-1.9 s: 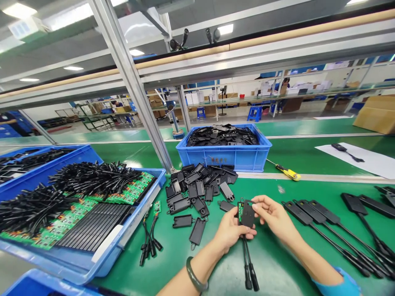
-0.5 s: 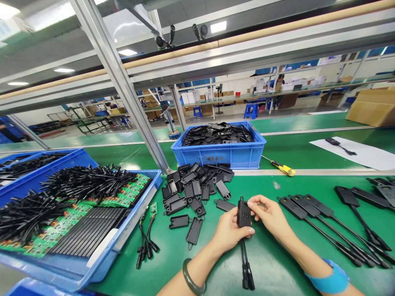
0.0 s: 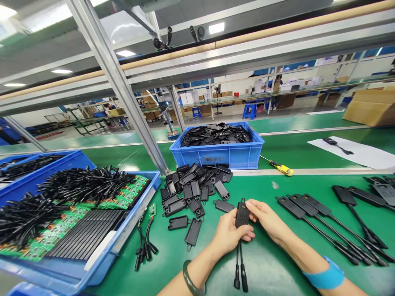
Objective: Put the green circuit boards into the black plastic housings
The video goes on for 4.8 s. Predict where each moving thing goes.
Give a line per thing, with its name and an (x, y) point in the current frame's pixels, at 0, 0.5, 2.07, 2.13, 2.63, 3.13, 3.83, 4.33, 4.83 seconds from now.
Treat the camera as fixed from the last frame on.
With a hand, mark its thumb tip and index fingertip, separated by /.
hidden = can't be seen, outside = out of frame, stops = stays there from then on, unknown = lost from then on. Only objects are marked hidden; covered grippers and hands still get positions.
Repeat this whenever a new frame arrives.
black housing base with wired circuit board: (242, 216) (274, 207) (289, 206) stops
black plastic housing cover: (243, 215) (274, 206) (289, 205) stops
green circuit board with cables: (152, 210) (152, 210) (235, 203) (234, 206) (224, 207) (225, 199) (227, 207) (228, 210) (226, 211)
black plastic housing base: (224, 206) (224, 206) (227, 209) (227, 210) (227, 213) (225, 206) (226, 210) (227, 213) (226, 215)
left hand: (256, 226)/(250, 216) (260, 245)/(247, 203) (222, 216)/(229, 207) (222, 215)/(228, 209) (223, 200)/(225, 202) (231, 207)/(222, 196) (229, 208)/(225, 197) (227, 206)/(227, 200) (228, 205)/(226, 203)
right hand: (245, 201)/(247, 213) (277, 207)/(274, 201) (249, 206)/(241, 203) (249, 207)/(240, 203) (242, 214)/(235, 206) (243, 209)/(237, 202) (239, 218)/(237, 217) (241, 220)/(238, 220) (237, 222)/(240, 221)

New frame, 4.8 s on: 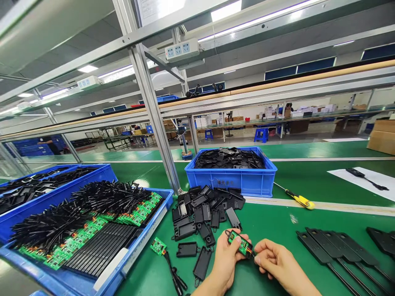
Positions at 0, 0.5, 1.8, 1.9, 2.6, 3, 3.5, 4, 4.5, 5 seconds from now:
green circuit board with cables: (239, 243) (241, 245) (250, 254) (250, 254) (246, 248) (246, 247) (244, 243) (242, 240) hidden hidden
black plastic housing base: (239, 246) (241, 248) (249, 259) (249, 259) (246, 251) (246, 250) (243, 245) (242, 242) (252, 253) (253, 252)
black plastic housing cover: hidden hidden hidden hidden (238, 202) (238, 202) (231, 202) (245, 207) (252, 251) (253, 249)
left hand: (242, 235)/(239, 233) (243, 235)/(238, 235) (257, 260)/(258, 263) (257, 261)/(258, 264) (260, 255)/(251, 246) (255, 268)/(253, 245) (254, 260)/(247, 238) (255, 250)/(249, 240) (270, 280)/(261, 251) (268, 268)/(263, 251)
right hand: (252, 258)/(255, 257) (250, 257)/(257, 269) (257, 251)/(253, 254) (257, 250)/(254, 255) (285, 210)/(289, 214) (228, 219)/(232, 221) (229, 207)/(231, 196) (252, 201)/(251, 200) (255, 238)/(257, 241) (256, 234)/(257, 237)

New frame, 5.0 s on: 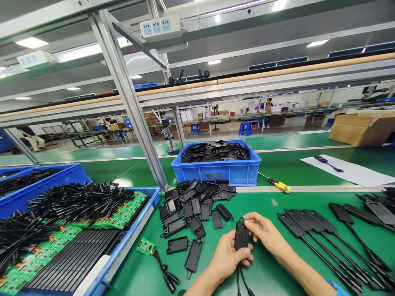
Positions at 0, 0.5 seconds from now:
black plastic housing base: (241, 238) (241, 229)
black plastic housing cover: (242, 236) (241, 228)
left hand: (256, 251)/(250, 235) (260, 263)/(246, 222)
right hand: (244, 221)/(244, 224) (240, 232)/(240, 213)

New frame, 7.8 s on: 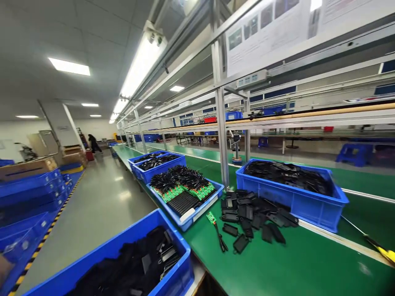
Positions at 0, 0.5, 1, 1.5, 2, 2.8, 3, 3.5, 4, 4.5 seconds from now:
green circuit board with cables: (212, 218) (207, 222) (230, 231) (268, 236) (281, 241) (275, 244) (274, 244) (274, 245) (275, 245) (281, 256)
black plastic housing base: (241, 243) (241, 243) (241, 243) (250, 239) (278, 241) (274, 248) (273, 248) (274, 252) (277, 253) (282, 266)

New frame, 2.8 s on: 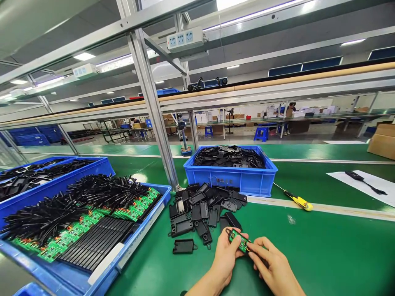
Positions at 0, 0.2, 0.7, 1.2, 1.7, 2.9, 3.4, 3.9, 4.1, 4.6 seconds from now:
green circuit board with cables: (239, 241) (238, 240) (238, 243) (239, 243) (247, 253) (245, 252) (243, 245) (241, 240) (240, 238) (247, 242)
black plastic housing base: (238, 243) (237, 243) (238, 246) (240, 246) (247, 259) (245, 255) (244, 247) (242, 242) (241, 240) (247, 246)
black plastic housing cover: (239, 197) (239, 197) (239, 197) (239, 197) (239, 197) (239, 197) (239, 197) (237, 197) (241, 199) (253, 252)
left hand: (243, 235)/(239, 233) (240, 233)/(236, 231) (239, 235)/(235, 232) (243, 236)/(239, 236) (250, 257)/(250, 262) (248, 258)/(247, 262) (250, 246)/(247, 246) (254, 256)/(245, 242) (255, 254)/(246, 238) (263, 281)/(258, 251)
right hand: (250, 253)/(243, 249) (246, 252)/(252, 259) (246, 253)/(252, 272) (245, 254)/(258, 274) (254, 251)/(248, 250) (251, 247)/(250, 251) (290, 217)/(288, 223) (240, 198)/(243, 198) (246, 200)/(248, 202) (259, 237)/(260, 240)

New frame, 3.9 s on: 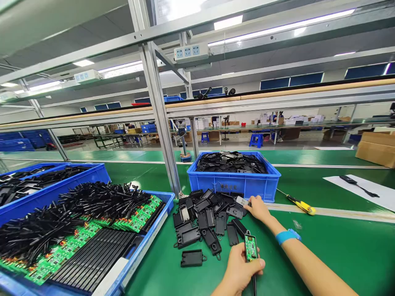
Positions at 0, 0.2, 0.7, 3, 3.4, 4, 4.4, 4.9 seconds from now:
green circuit board with cables: (251, 247) (250, 245) (259, 249) hidden hidden hidden hidden hidden
black plastic housing base: (251, 250) (251, 248) (258, 253) hidden (325, 254) stops
black plastic housing cover: (243, 202) (248, 204) (270, 259) hidden (324, 253) stops
panel of green circuit boards with cables: (80, 237) (80, 237) (80, 237) (70, 243) (145, 207) (279, 260) (268, 251) (260, 250)
left hand: (267, 264)/(255, 249) (268, 261)/(256, 245) (281, 289)/(269, 258) (72, 228)/(73, 230) (115, 198)/(117, 205) (239, 236)/(239, 241) (254, 240)/(258, 246) (257, 249)/(252, 247)
right hand: (244, 203)/(247, 203) (252, 205)/(254, 207) (271, 243)/(271, 246) unknown

